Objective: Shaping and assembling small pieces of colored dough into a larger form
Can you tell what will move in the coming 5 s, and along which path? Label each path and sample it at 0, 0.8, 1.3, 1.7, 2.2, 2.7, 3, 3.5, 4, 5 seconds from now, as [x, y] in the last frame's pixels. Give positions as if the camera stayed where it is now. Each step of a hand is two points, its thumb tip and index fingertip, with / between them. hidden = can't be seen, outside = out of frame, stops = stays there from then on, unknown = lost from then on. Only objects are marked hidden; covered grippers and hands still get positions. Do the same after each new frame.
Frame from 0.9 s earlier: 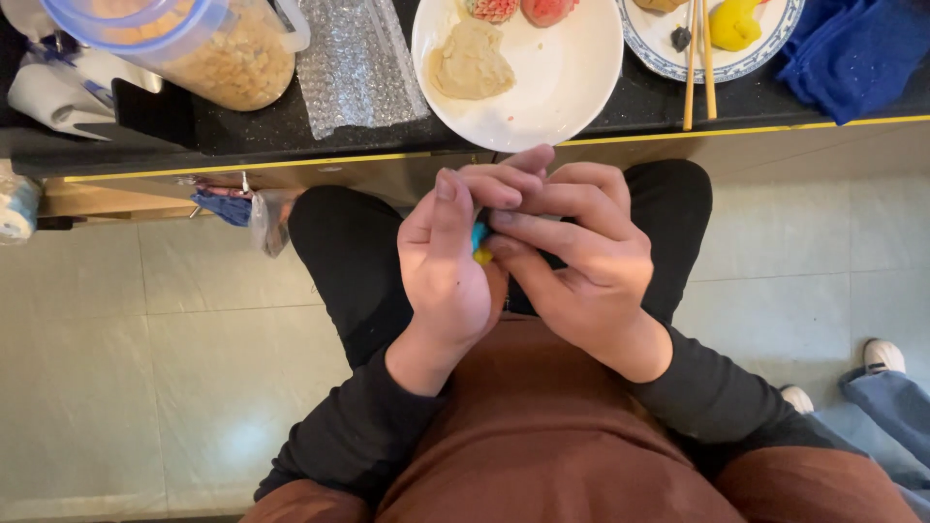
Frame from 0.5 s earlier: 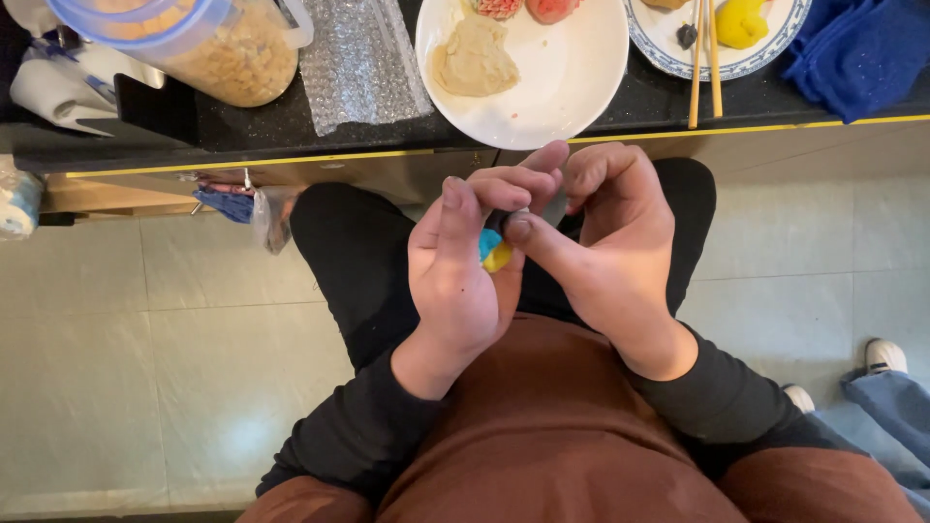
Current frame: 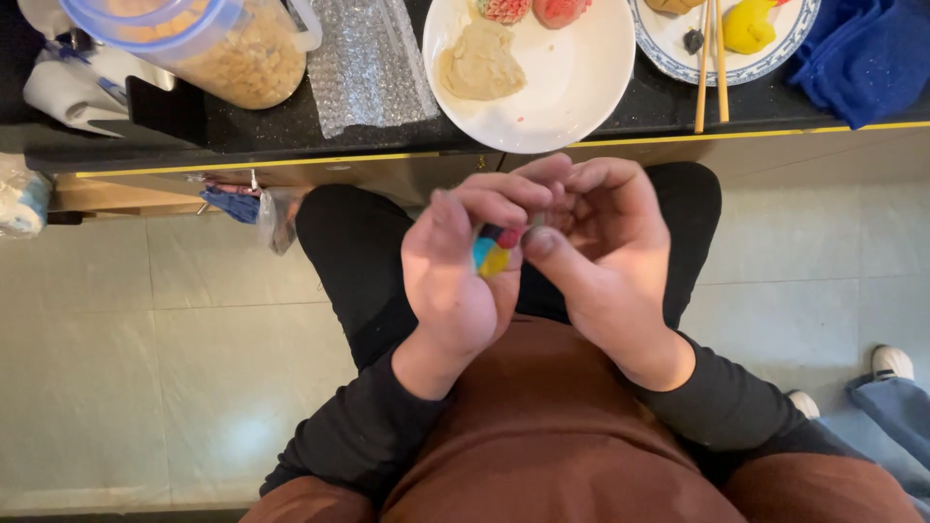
beige dough piece with multicolored center: [496, 245] [488, 222] [496, 209] [506, 214] [514, 212] [507, 213] [513, 225] [522, 239] [488, 196] [477, 205]
left hand: [442, 200]/[521, 227] [438, 154]/[505, 188] [460, 156]/[525, 155] [477, 171]/[535, 150] [467, 168]/[538, 139] [466, 166]/[534, 142] [466, 170]/[547, 126] [513, 195]/[547, 152] [442, 173]/[461, 105] [431, 195]/[488, 179]
right hand: [530, 237]/[573, 194] [488, 230]/[497, 218] [483, 236]/[510, 190] [489, 246]/[520, 196] [544, 205]/[536, 188] [491, 231]/[524, 182] [510, 228]/[527, 188] [523, 211]/[528, 205] [523, 220]/[538, 200] [487, 228]/[496, 207]

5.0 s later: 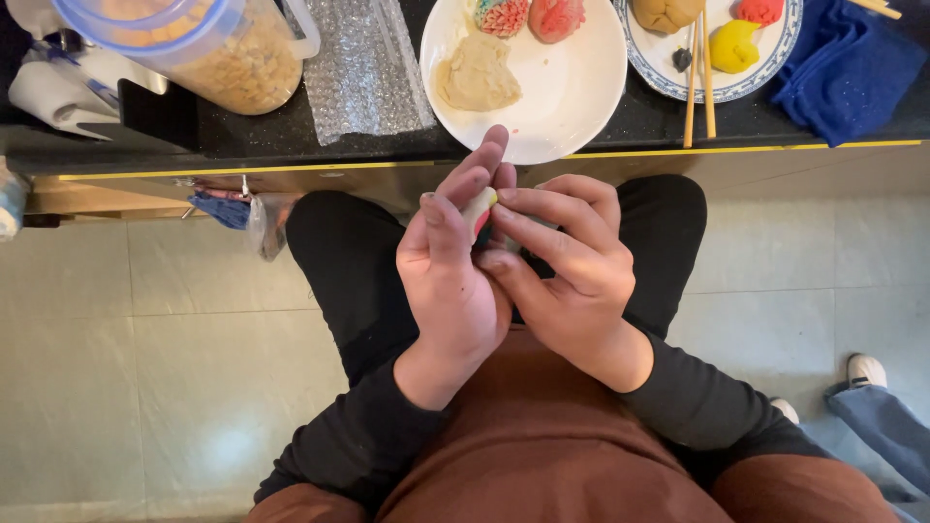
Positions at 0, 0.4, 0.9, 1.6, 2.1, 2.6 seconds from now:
beige dough piece with multicolored center: [478, 214] [487, 221] [491, 244] [509, 230] [513, 221] [509, 200]
left hand: [433, 203]/[490, 187] [432, 197]/[446, 118] [484, 189]/[541, 192] [495, 199]/[551, 170] [569, 250]/[548, 126] [497, 191]/[532, 141]
right hand: [487, 236]/[497, 215] [496, 228]/[509, 212] [505, 250]/[508, 240] [505, 236]/[511, 228] [530, 209]/[486, 182] [506, 214]/[516, 176]

